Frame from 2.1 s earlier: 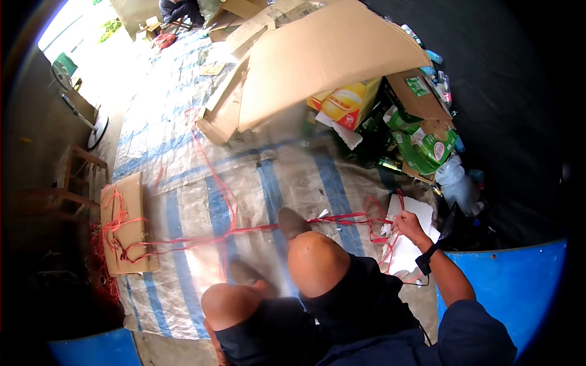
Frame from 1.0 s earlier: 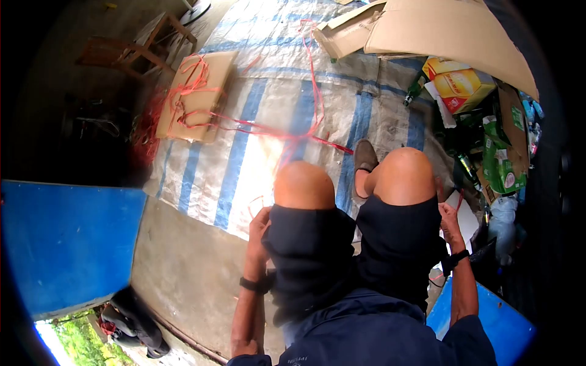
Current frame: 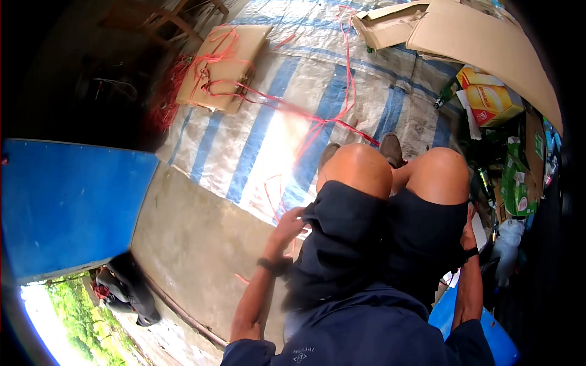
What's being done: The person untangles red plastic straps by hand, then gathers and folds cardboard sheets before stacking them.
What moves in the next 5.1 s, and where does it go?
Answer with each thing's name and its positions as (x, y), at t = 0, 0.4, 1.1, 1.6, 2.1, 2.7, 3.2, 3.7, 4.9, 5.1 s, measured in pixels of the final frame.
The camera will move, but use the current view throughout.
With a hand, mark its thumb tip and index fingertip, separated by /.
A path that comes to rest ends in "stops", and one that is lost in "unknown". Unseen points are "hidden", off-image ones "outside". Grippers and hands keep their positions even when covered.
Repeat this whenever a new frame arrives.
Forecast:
large brown cardboard sheet: (490, 50) (490, 50) (491, 53) (490, 50) (487, 39) (496, 34) (465, 31) (355, 78) (312, 145) (308, 145)
long shallow cardboard tray: (386, 27) (386, 27) (386, 27) (383, 25) (370, 29) (346, 24) (322, 28) hidden (333, 25) (333, 25)
left hand: (309, 217)/(311, 209) (303, 234)/(308, 228) (288, 240)/(292, 239) (290, 243)/(293, 241) (293, 240)/(294, 240) (296, 236)/(299, 237) (293, 221)/(298, 218) (235, 155)/(275, 141) (242, 214)/(258, 203) (243, 211)/(259, 200)
right hand: (456, 194)/(450, 194) (490, 144)/(482, 148) (504, 66)/(502, 71) (508, 59)/(510, 67) (527, 57)/(524, 57) unknown

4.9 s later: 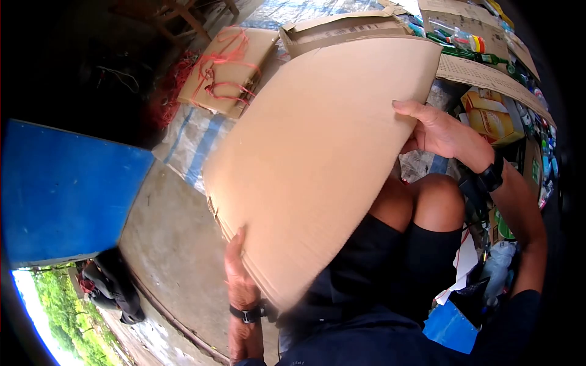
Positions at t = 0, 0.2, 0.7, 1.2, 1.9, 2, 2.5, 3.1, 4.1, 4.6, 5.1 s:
large brown cardboard sheet: (316, 160) (313, 160) (301, 153) (302, 154) (311, 153) (308, 155) (304, 158) (305, 150) (311, 149) stops
left hand: (242, 228)/(258, 216) (243, 224)/(259, 213) (256, 209)/(265, 201) (260, 212)/(271, 206) (268, 216)/(276, 211) (269, 216)/(277, 212) (262, 216)/(269, 211) (261, 209)/(275, 203) (285, 143)/(280, 139) (283, 143)/(280, 140) (286, 145)/(286, 143)
right hand: (396, 99)/(383, 110) (392, 103)/(381, 119) (411, 134)/(407, 143) (453, 190)/(446, 177) (463, 199)/(464, 187) (462, 198)/(461, 186) (426, 164)/(427, 153) (378, 141)/(375, 146) (360, 160)/(355, 158) (365, 154)/(361, 160) (354, 151)/(346, 152)

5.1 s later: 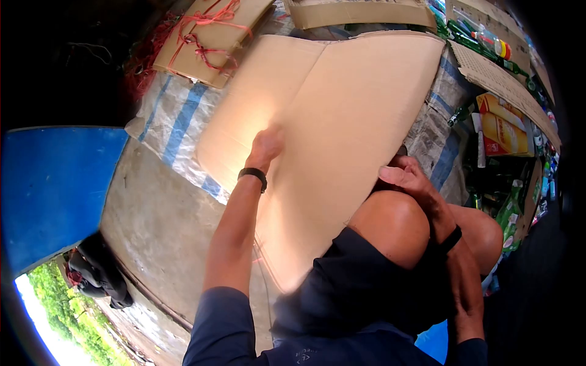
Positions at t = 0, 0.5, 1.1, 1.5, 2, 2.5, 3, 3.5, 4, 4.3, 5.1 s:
large brown cardboard sheet: (316, 137) (298, 126) (291, 109) (282, 89) (266, 103) (250, 100) (245, 104) (246, 106) (248, 105) (249, 96) (253, 87)
left hand: (281, 128)/(281, 124) (288, 133)/(288, 130) (287, 129)/(288, 132) (265, 176)/(260, 140) (232, 160)/(235, 147) (194, 126)/(195, 118) (188, 116)/(181, 111) (189, 116)/(182, 111) (189, 116)/(182, 110) (189, 117)/(181, 112) (188, 114)/(185, 109)
right hand: (383, 167)/(367, 161) (337, 152)/(327, 146) (299, 126)/(301, 118) (276, 115)/(287, 115) (300, 160)/(304, 161) (316, 165)/(323, 169) (325, 167)/(330, 164) (457, 137)/(449, 131) (523, 131)/(512, 114) (336, 103)/(341, 113) (281, 105)/(280, 108)

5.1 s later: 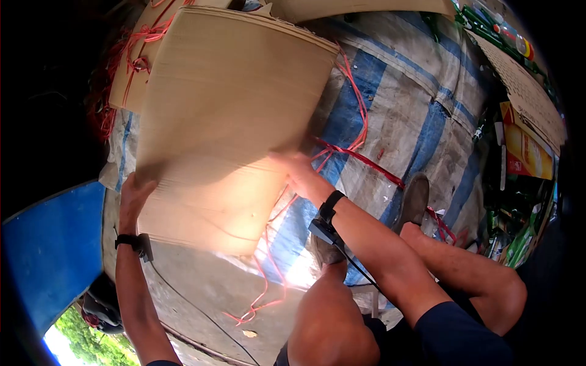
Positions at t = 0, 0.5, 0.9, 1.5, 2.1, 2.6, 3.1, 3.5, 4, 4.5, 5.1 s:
large brown cardboard sheet: (229, 128) (219, 123) (184, 121) (318, 145) (328, 147) (317, 152) (319, 152) (316, 155) (322, 158) (329, 156) (336, 155)
left hand: (154, 180)/(149, 171) (143, 195)/(137, 180) (110, 246)/(99, 225) (202, 213)/(188, 195) (243, 184)/(231, 160) (237, 177)/(223, 152) (253, 174)/(242, 151) (256, 175)/(244, 151) (305, 221)/(279, 184) (308, 219)/(281, 183) (313, 220)/(283, 182)
right hand: (272, 152)/(270, 150) (263, 150)/(262, 145) (251, 172)/(250, 159) (374, 189)/(364, 180) (373, 178)/(367, 172) (359, 173)/(375, 134) (351, 175)/(365, 135) (351, 175)/(365, 136) (353, 175)/(365, 137) (369, 185)/(370, 157) (338, 313)/(331, 307)

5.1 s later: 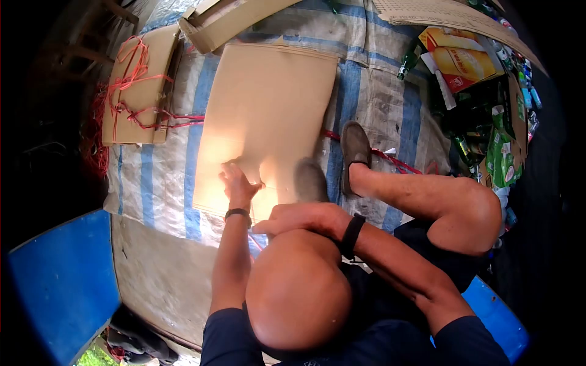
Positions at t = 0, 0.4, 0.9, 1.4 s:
large brown cardboard sheet: (266, 128) (256, 127) (244, 135) (243, 134)
left hand: (263, 185)/(232, 161) (252, 187)/(233, 163) (232, 188)/(212, 167) (230, 187)/(210, 170)
right hand: (266, 229)/(269, 234) (245, 216)/(264, 225) (291, 118)/(301, 113) (287, 76)/(296, 71)

